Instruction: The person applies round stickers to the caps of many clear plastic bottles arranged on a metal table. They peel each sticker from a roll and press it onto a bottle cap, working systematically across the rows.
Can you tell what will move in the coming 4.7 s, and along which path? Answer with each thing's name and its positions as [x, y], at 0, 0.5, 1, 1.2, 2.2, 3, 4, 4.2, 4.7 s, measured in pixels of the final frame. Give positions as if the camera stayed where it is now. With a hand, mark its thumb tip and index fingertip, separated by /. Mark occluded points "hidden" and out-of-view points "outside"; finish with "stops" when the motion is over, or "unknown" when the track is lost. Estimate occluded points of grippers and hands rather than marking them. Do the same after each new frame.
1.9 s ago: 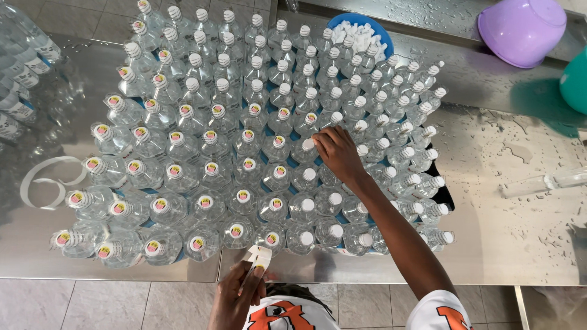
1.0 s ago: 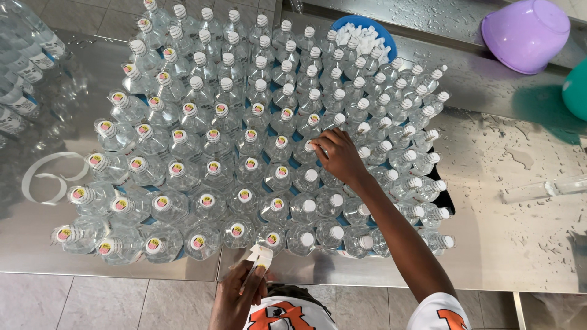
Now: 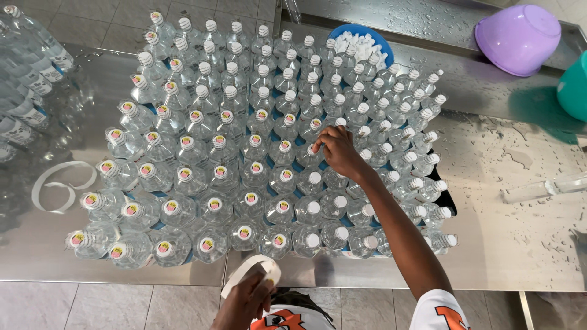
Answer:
white sticker roll strip: [257, 270] [257, 301] [247, 287] [260, 273] [293, 287] [289, 270] [281, 268] [281, 268] [288, 256]
round pink and yellow sticker: hidden hidden hidden hidden [319, 286] [321, 177] stops
left hand: [270, 281]/[272, 295] [258, 302]/[253, 307] [252, 290]/[245, 300] [268, 279]/[265, 293] [313, 290]/[314, 298] [297, 280]/[298, 292] [288, 278]/[294, 286] [289, 279]/[296, 283] [290, 255]/[278, 275]
right hand: [328, 147]/[317, 153] [337, 154]/[325, 149] [325, 258]/[320, 248] [286, 300]/[283, 284] [326, 290]/[322, 284] [326, 179]/[325, 173] [325, 172]/[316, 178] [330, 173]/[319, 181] [315, 233]/[313, 226]

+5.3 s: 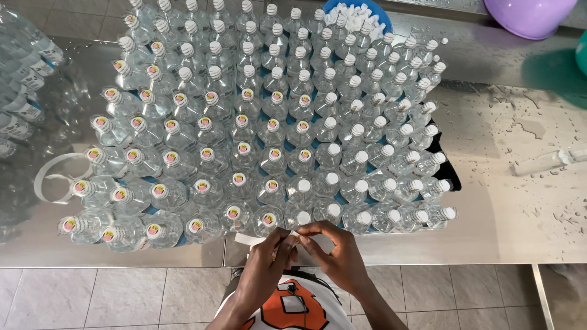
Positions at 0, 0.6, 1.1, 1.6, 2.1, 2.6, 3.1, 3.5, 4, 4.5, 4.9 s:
white sticker roll strip: [277, 240] [262, 241] [272, 236] [271, 235] [272, 233] [280, 227] [264, 242] [260, 244] [265, 242] stops
round pink and yellow sticker: [294, 236] [296, 238] [306, 182] stops
round pink and yellow sticker: hidden hidden hidden hidden hidden [282, 226] [291, 235] [295, 244] [305, 217] stops
left hand: [292, 240]/[295, 248] [289, 244]/[291, 251] [284, 242]/[289, 247] [282, 242]/[288, 247] [280, 240]/[287, 246] [279, 227]/[274, 246] [287, 240]/[289, 250] [287, 249]/[288, 256] [274, 252]/[281, 257] [277, 248]/[281, 260] [277, 248]/[278, 260]
right hand: [303, 239]/[298, 232] [303, 238]/[300, 233] [313, 184]/[310, 179] [309, 187]/[306, 183] [312, 186]/[310, 189] [305, 214]/[306, 207] [296, 243]/[295, 235] [301, 248]/[299, 243] [312, 218]/[308, 214] [307, 219]/[305, 216] [304, 225]/[303, 219]

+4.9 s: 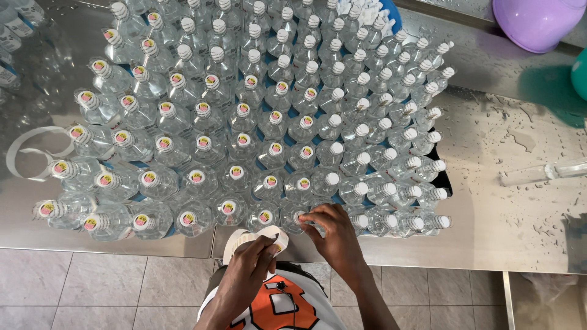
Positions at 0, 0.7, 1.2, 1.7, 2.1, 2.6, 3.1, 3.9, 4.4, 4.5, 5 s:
white sticker roll strip: [260, 239] [269, 239] [273, 244] [256, 247] [272, 244] [277, 240] [279, 239] [278, 246] [263, 248] [257, 248] [248, 262]
round pink and yellow sticker: hidden hidden [287, 243] [290, 255] [335, 212] stops
round pink and yellow sticker: hidden hidden hidden hidden hidden hidden hidden [286, 253] [267, 248] [259, 253] [278, 269]
left hand: [272, 247]/[273, 260] [276, 243]/[268, 262] [283, 248]/[284, 258] [280, 259]/[285, 263] [279, 258]/[283, 265] [282, 252]/[284, 262] [286, 252]/[290, 259] [280, 257]/[278, 271] [260, 253]/[259, 273] [257, 262]/[259, 277] [275, 271]/[273, 287]
right hand: [301, 225]/[301, 219] [309, 224]/[303, 222] [291, 252]/[291, 238] [297, 257]/[293, 251] [344, 218]/[340, 214] [339, 212]/[336, 206] [333, 216]/[331, 212] [330, 217]/[335, 195] [269, 270]/[274, 255] [262, 267]/[261, 256] [285, 275]/[281, 268]

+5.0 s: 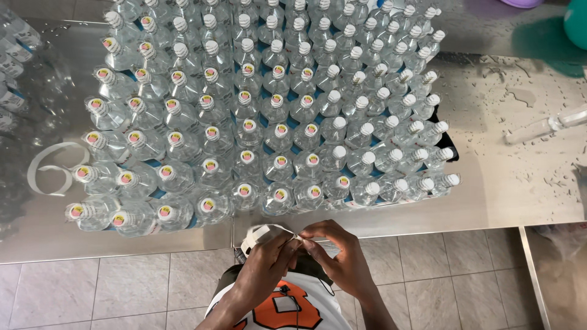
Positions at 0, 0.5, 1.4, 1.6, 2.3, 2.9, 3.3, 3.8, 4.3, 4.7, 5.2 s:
white sticker roll strip: [270, 236] [313, 215] [320, 206] [319, 206] [321, 203] [328, 198] [323, 204] [315, 205] [317, 204] stops
round pink and yellow sticker: [299, 238] [351, 193] [340, 150] stops
round pink and yellow sticker: hidden hidden hidden hidden [328, 200] [344, 188] [349, 195] [342, 196] [351, 116] [342, 118] [342, 118]
left hand: [296, 241]/[296, 256] [334, 226]/[329, 242] [328, 212]/[335, 222] [326, 210]/[333, 220] [326, 206]/[330, 223] [337, 199]/[337, 211] [339, 207]/[336, 217] [335, 205]/[330, 219] [326, 210]/[326, 222] [319, 209]/[324, 220] [320, 206]/[328, 215]
right hand: [307, 242]/[301, 237] [359, 193]/[353, 194] [347, 151]/[344, 147] [345, 153]/[343, 149] [350, 151]/[342, 155] [349, 195]/[343, 188] [354, 197]/[346, 198] [345, 195]/[341, 199] [357, 121]/[353, 116] [346, 121]/[344, 116] [344, 122]/[343, 117]

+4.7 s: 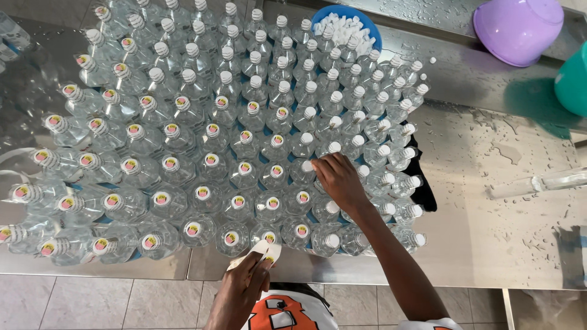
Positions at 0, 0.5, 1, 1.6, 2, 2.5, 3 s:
white sticker roll strip: [263, 253] [267, 252] [267, 250] [269, 250] [277, 243] [279, 261] [270, 264]
left hand: [266, 263]/[270, 275] [268, 260]/[277, 270] [268, 257]/[276, 269] [273, 252]/[275, 270] [272, 246]/[284, 255] [283, 259]/[281, 279] [277, 270]/[276, 281]
right hand: [315, 168]/[314, 162] [313, 168]/[312, 163] [313, 168]/[311, 167] [318, 167]/[309, 163] [289, 251]/[284, 234] [296, 265]/[289, 253] [291, 259]/[285, 260]

